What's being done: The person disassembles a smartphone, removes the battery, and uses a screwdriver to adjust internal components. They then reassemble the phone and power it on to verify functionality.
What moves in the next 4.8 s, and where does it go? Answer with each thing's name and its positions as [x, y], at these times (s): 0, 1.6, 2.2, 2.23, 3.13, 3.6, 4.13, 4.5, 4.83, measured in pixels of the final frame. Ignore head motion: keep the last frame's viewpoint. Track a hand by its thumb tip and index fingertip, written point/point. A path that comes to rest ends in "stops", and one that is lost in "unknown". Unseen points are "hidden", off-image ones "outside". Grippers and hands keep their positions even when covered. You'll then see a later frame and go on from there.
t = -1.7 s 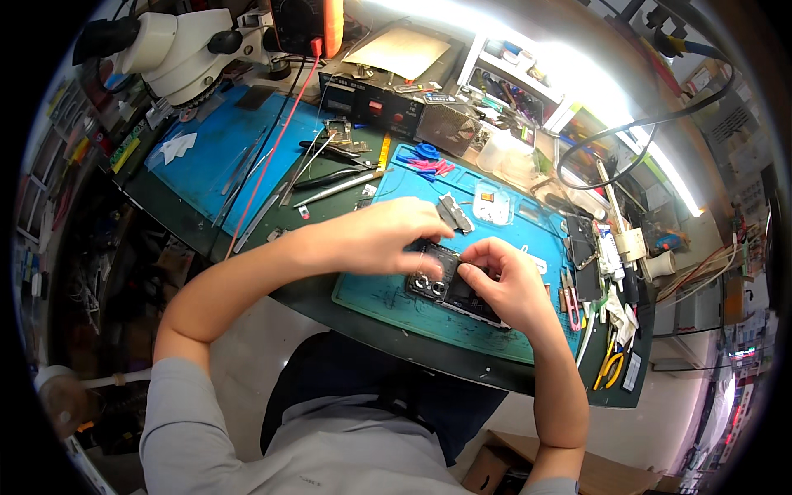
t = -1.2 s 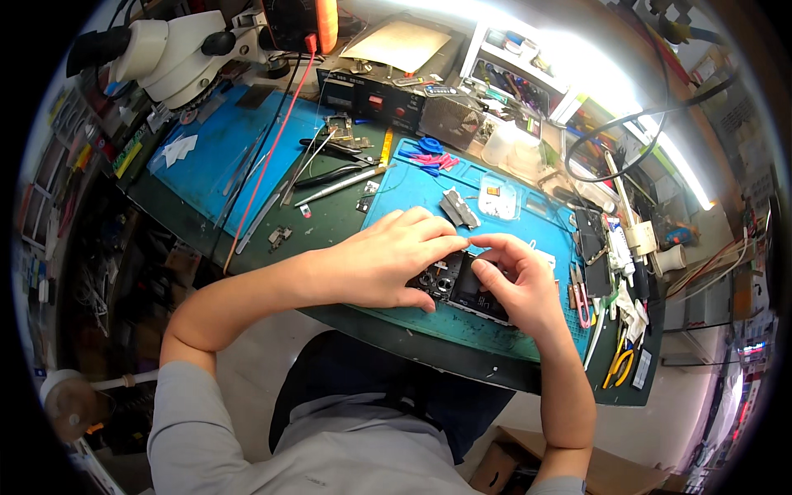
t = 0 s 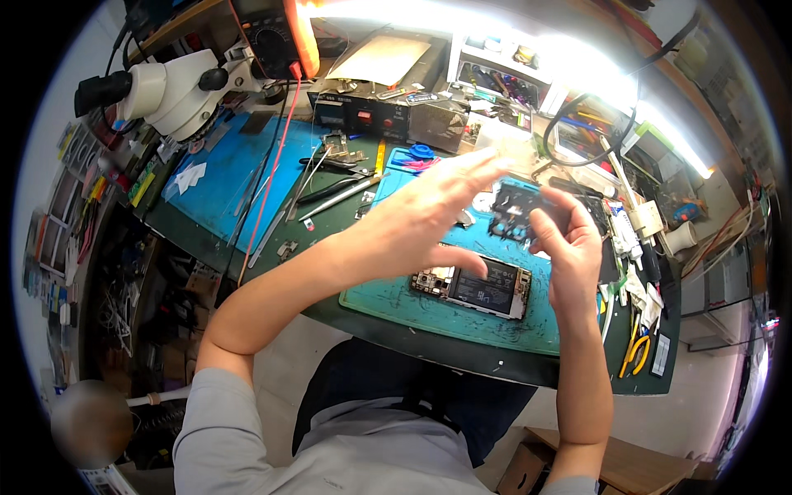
opened smartphone: [470, 281] [446, 226] [471, 214] stops
black motherboard cover plate: [522, 215] [555, 232] stops
left hand: [470, 264]/[504, 168] [442, 299]/[479, 194] [473, 279]/[455, 192] [472, 279]/[453, 192] [471, 283]/[450, 191] [473, 283]/[464, 185] unknown
right hand: [532, 216]/[539, 192] [467, 270]/[483, 261] [490, 243]/[478, 240] stops

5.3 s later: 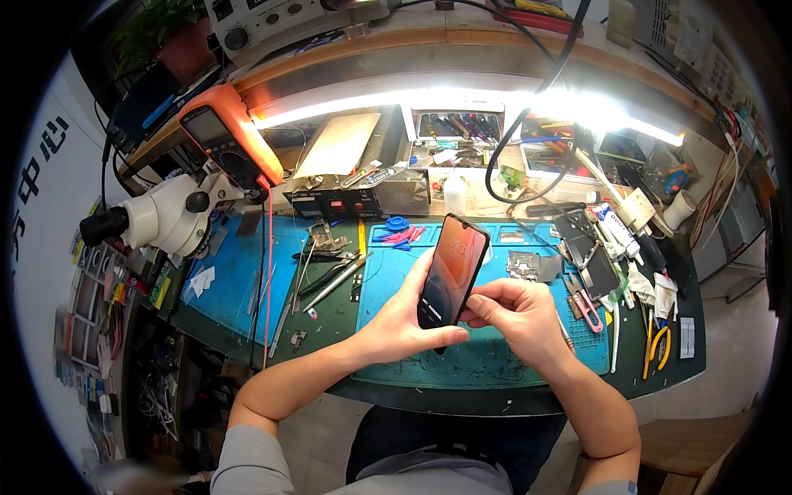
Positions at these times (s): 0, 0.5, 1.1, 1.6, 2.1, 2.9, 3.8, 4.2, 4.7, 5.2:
opened smartphone: [453, 275] [454, 274] [453, 274] [453, 274] [460, 275] [470, 279] [475, 285] [469, 282] [461, 270] [457, 324]

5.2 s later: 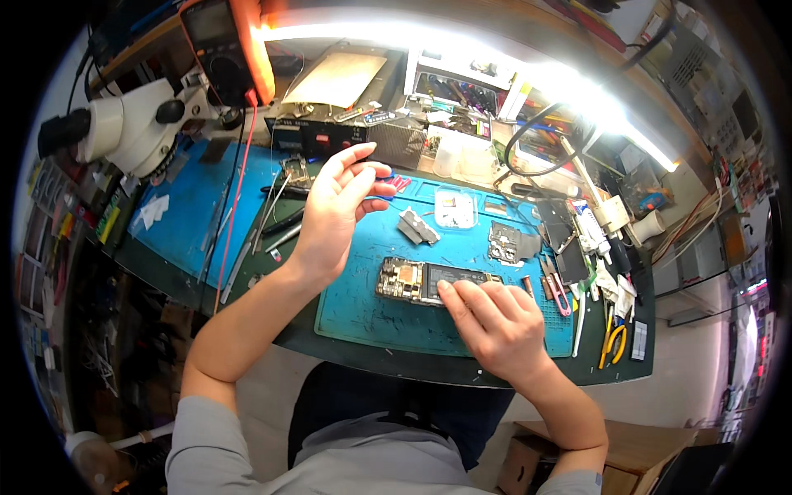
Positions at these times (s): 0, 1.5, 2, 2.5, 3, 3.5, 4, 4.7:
opened smartphone: [438, 285] [424, 302] stops
left hand: [368, 169]/[372, 148] [401, 192]/[404, 159] [401, 195]/[402, 161] [404, 198]/[404, 163] [412, 252]/[430, 219] [407, 277]/[428, 236] stops
right hand: [464, 311]/[450, 285] [437, 283]/[431, 275] [438, 286]/[431, 276] [432, 283]/[432, 275] [432, 284]/[432, 275] [431, 283]/[433, 276] [433, 281]/[434, 274] [436, 309]/[426, 300]

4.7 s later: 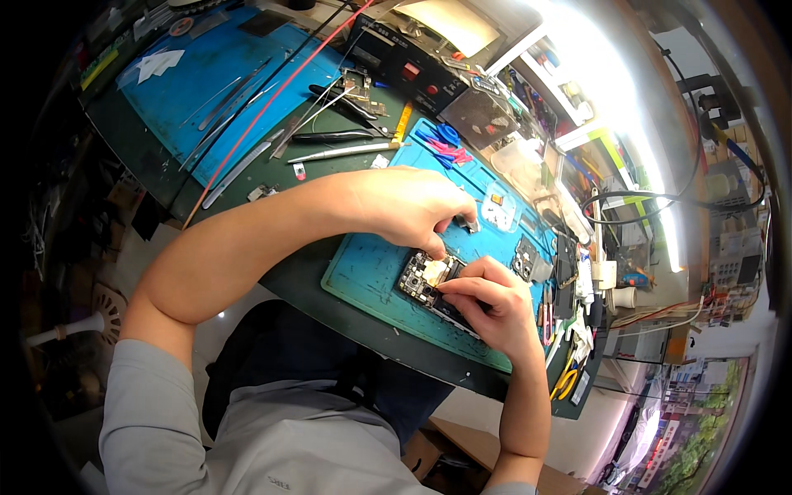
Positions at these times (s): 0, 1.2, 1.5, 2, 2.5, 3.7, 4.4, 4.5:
copper-colored precision screwdriver: hidden [526, 317] [526, 317] [526, 317] [526, 317] [526, 311] [518, 304] [518, 304]
left hand: [433, 253]/[467, 222] [437, 254]/[466, 223] [436, 254]/[465, 223] [436, 255]/[465, 223] [434, 253]/[464, 221] [430, 321]/[480, 291] [459, 301]/[490, 286] [460, 300]/[492, 287]
right hand: [448, 298]/[444, 287] [448, 304]/[443, 287] [446, 307]/[441, 290] [452, 291]/[442, 289] [451, 285]/[441, 286] [520, 316]/[528, 303] [604, 285]/[607, 276] [617, 304]/[621, 295]

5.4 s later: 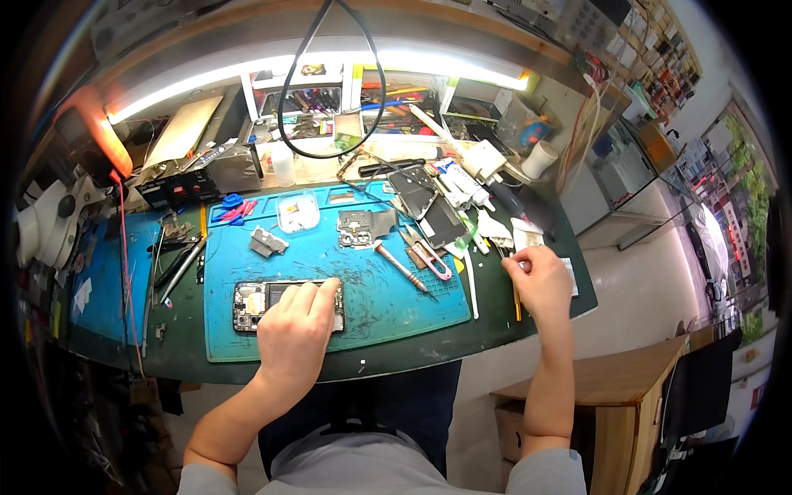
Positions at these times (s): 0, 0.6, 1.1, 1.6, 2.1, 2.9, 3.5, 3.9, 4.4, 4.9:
metal tweezers: [520, 265] [458, 300] [451, 333] [420, 306] [350, 291] [355, 295] [353, 299] [355, 296] [354, 295] [341, 281]
left hand: [324, 306]/[333, 282] [319, 305]/[320, 284] [314, 345]/[327, 289] [305, 338]/[319, 284] [299, 342]/[316, 298] [303, 341]/[324, 302] stops
right hand: [514, 261]/[520, 263] [460, 295]/[468, 294] [469, 374]/[452, 350] [413, 318]/[410, 302] [359, 292]/[356, 285] [365, 295]/[360, 290] [363, 296]/[358, 291] [362, 299]/[358, 291] [362, 306]/[351, 284] [345, 288]/[344, 274]

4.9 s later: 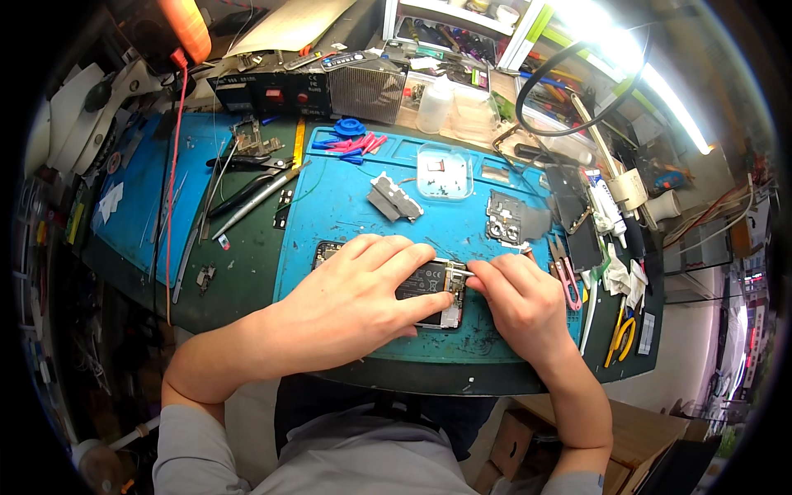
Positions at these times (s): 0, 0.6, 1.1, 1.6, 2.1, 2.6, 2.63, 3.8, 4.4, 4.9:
metal tweezers: [470, 273] [482, 245] [476, 289] [478, 286] [480, 285] [484, 286] [480, 290] [473, 290] [488, 286] [478, 274]
right hand: [471, 283]/[477, 268] [482, 258]/[490, 242] [483, 292]/[490, 287] [486, 288]/[492, 285] [482, 291]/[489, 286] [484, 290]/[492, 285] [484, 291]/[491, 286] [475, 292]/[483, 289] [487, 290]/[495, 285] [483, 275]/[488, 271]

